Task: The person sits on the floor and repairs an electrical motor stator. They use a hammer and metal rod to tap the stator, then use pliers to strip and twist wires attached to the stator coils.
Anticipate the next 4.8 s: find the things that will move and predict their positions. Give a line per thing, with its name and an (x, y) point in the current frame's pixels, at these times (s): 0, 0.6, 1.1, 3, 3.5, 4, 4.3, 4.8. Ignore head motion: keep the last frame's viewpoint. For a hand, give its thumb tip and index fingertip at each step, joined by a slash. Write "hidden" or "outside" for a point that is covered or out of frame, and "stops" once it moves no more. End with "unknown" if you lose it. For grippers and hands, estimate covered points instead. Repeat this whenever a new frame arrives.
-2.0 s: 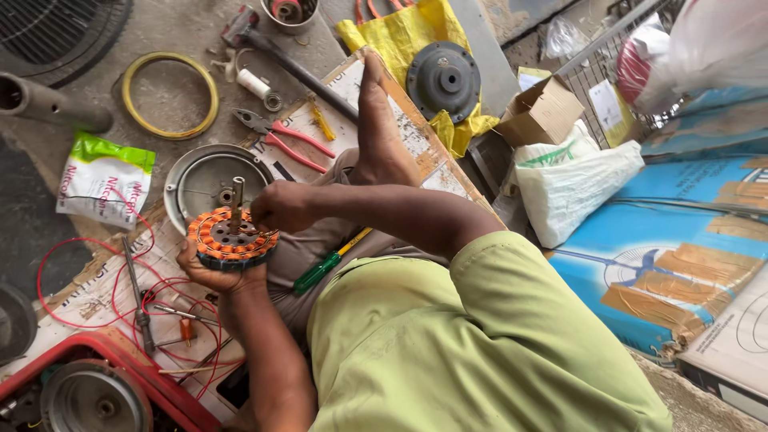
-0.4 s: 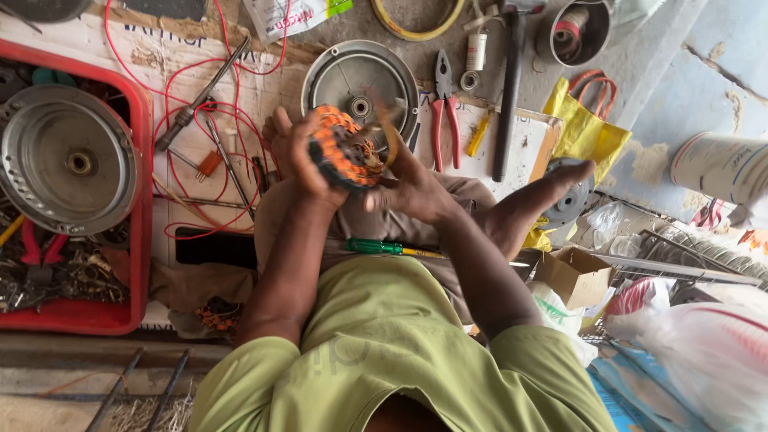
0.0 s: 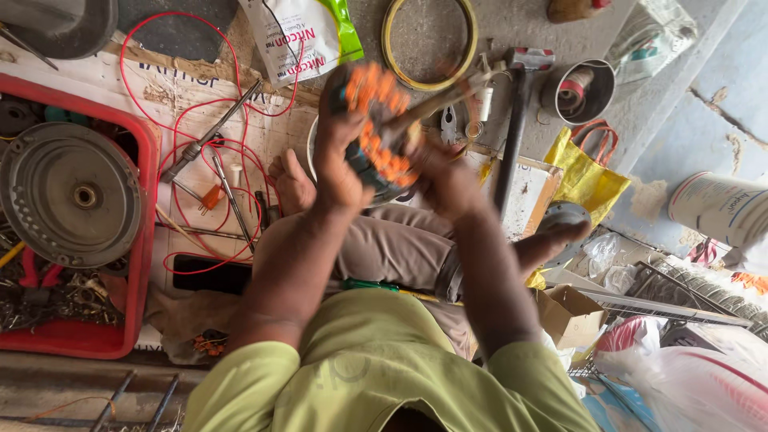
dark-core stator with orange coils: (377, 130) outside (368, 2) hidden hidden (382, 30) (377, 30) (365, 9)
hammer with dark handle: (514, 132) (514, 132) (514, 132) (528, 126) (640, 136) (460, 154) (612, 272) (725, 182)
left hand: (355, 116)/(358, 74) outside outside unknown
right hand: (417, 143)/(408, 129) outside outside (521, 146)/(530, 137) (593, 154)/(603, 136) (458, 166)/(495, 84) (648, 192)/(643, 171) (623, 218)/(661, 189)

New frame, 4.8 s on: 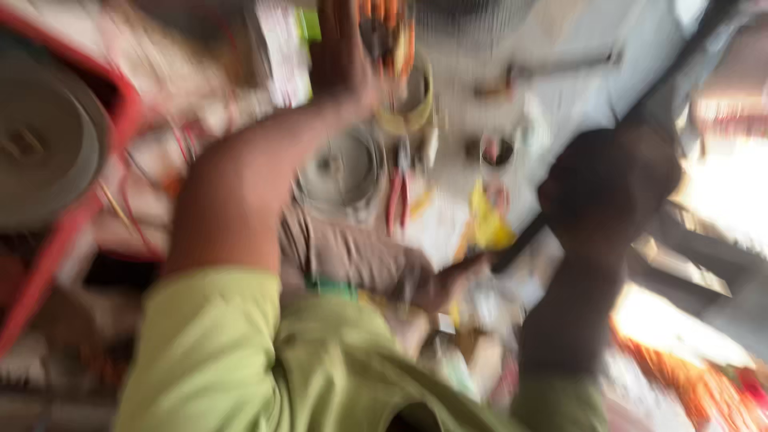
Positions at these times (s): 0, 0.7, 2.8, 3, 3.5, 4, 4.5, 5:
dark-core stator with orange coils: (384, 30) (379, 40) (389, 38) (398, 45) (388, 36) (391, 29) (388, 34) (389, 40)
hammer with dark handle: (624, 126) (453, 111) (458, 127) (626, 105) (627, 103) (545, 88) (447, 116) (476, 104)
right hand: (568, 163)/(588, 144) (455, 112)/(443, 121) (476, 142)/(467, 126) (523, 139)/(502, 153) (592, 130)/(534, 125) (495, 121)/(489, 117) (451, 119)/(436, 139) (486, 119)/(456, 128)

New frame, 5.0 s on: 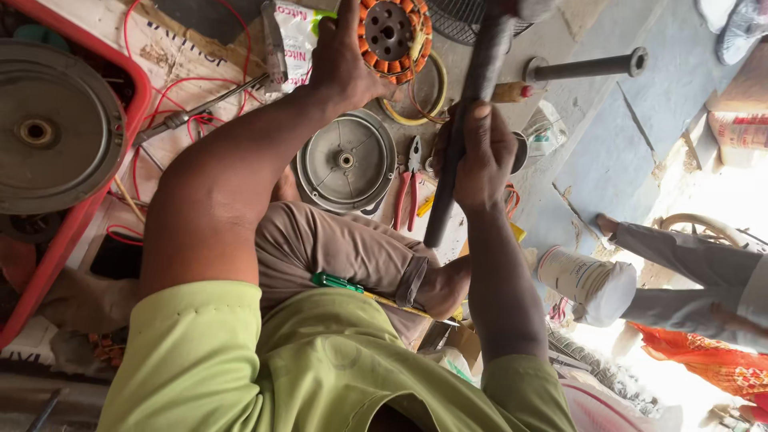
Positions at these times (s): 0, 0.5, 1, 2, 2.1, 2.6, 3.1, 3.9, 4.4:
dark-core stator with orange coils: (390, 34) (390, 51) (385, 50) (389, 47) (389, 51) (382, 60) (389, 62) (408, 106) (349, 237)
hammer with dark handle: (470, 102) (481, 100) (427, 122) (458, 112) (454, 111) (420, 124) (448, 143) (426, 256) (468, 271)
left hand: (394, 95)/outside (390, 104)/(360, 16) (389, 102)/(359, 22) (391, 95)/(359, 12) (390, 101)/(358, 17) (389, 102)/(358, 22) (390, 103)/(359, 20) (378, 96)/(388, 55) (232, 143)/(351, 129)
right hand: (482, 117)/(452, 126) (479, 108)/(449, 108) (454, 110)/(433, 121) (458, 103)/(434, 126) (454, 103)/(431, 119) (436, 100)/(419, 130) (450, 131)/(441, 137) (431, 242)/(430, 224) (457, 270)/(462, 242)

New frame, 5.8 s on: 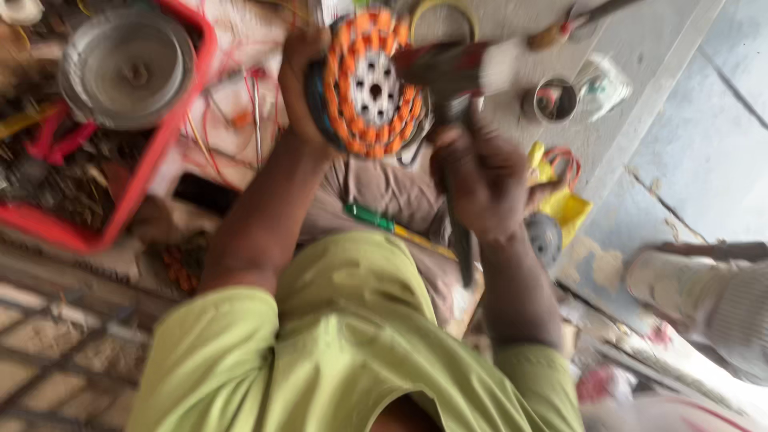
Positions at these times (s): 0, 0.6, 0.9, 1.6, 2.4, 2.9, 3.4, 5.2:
dark-core stator with orange coils: (370, 86) hidden hidden (180, 228) (193, 248) stops
hammer with dark handle: (454, 144) (491, 201) (499, 198) (474, 193) (505, 189) (456, 206) (430, 179) (449, 142)
small brown cardboard box: hidden hidden hidden hidden hidden hidden outside (316, 156)
right hand: (442, 135)/(435, 118) (486, 154)/(479, 145) (495, 158)/(491, 151) (455, 161)/(455, 144) (504, 154)/(498, 154) (461, 176)/(474, 178) (437, 156)/(456, 167) (389, 176)/(382, 139)

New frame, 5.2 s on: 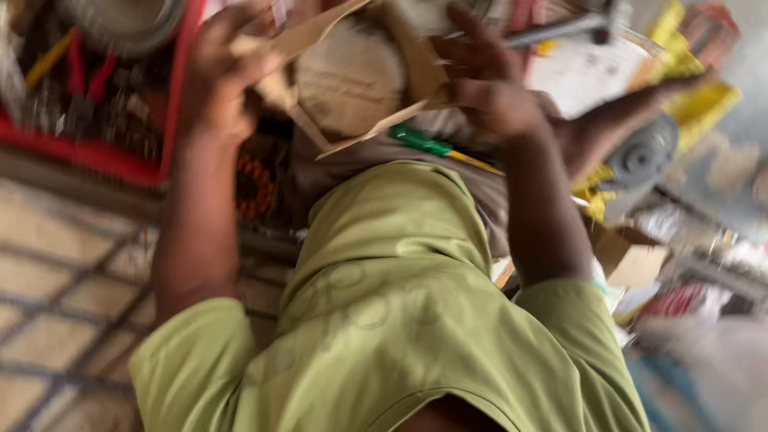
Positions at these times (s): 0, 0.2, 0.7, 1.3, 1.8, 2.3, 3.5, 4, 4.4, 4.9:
small brown cardboard box: (350, 74) (333, 68) (472, 75) (263, 71) (78, 158) stops
newspaper wrapping: (348, 78) (345, 70) (384, 68) (426, 65) (361, 78) (356, 89) (364, 112) (346, 107) (385, 124) (384, 109)
bright orange-coil stator with wire leads: hidden hidden hidden hidden hidden hidden (378, 81) (376, 84) (374, 87) (369, 52)
left hand: (272, 64)/(267, 25) (289, 66)/(286, 16) (490, 173)/(496, 33) (245, 99)/(216, 7) (138, 180)/(145, 176) (158, 100)/(136, 97) (283, 139)/(258, 123) (375, 77)/(372, 74) (375, 107)/(348, 48) (378, 117)/(346, 15)
right hand: (445, 92)/(437, 38) (425, 80)/(415, 33) (509, 63)/(483, 23) (470, 62)/(450, 22) (382, 93)/(385, 28) (391, 150)/(386, 140) (500, 81)/(495, 83) (408, 126)/(403, 116) (454, 68)/(454, 37) (462, 99)/(459, 63)

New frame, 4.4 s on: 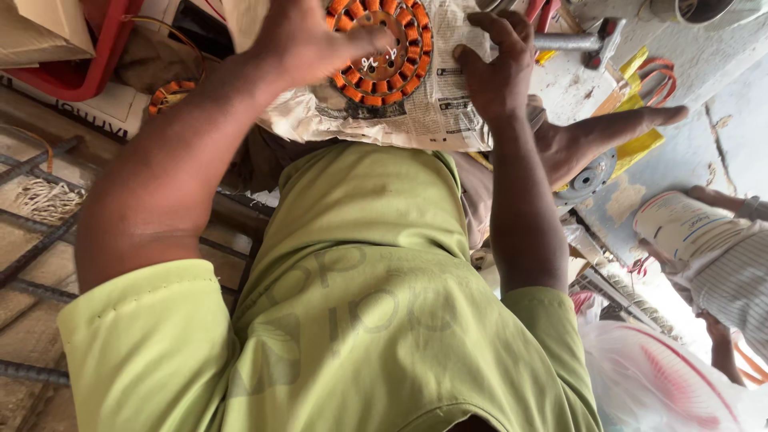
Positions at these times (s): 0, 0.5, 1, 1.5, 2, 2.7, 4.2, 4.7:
newspaper wrapping: (384, 90) (391, 74) outside (604, 288) (514, 236) stops
bright orange-coil stator with wire leads: (379, 48) (386, 7) outside outside outside (392, 3) outside outside
left hand: (390, 68)/outside (393, 79)/outside outside outside outside outside outside outside
right hand: (463, 51)/(473, 20) (469, 84)/(473, 47) (620, 112)/(656, 66) (517, 259)/(512, 246) (539, 215)/(536, 201) (411, 51)/(410, 59) (557, 74)/(561, 67) outside

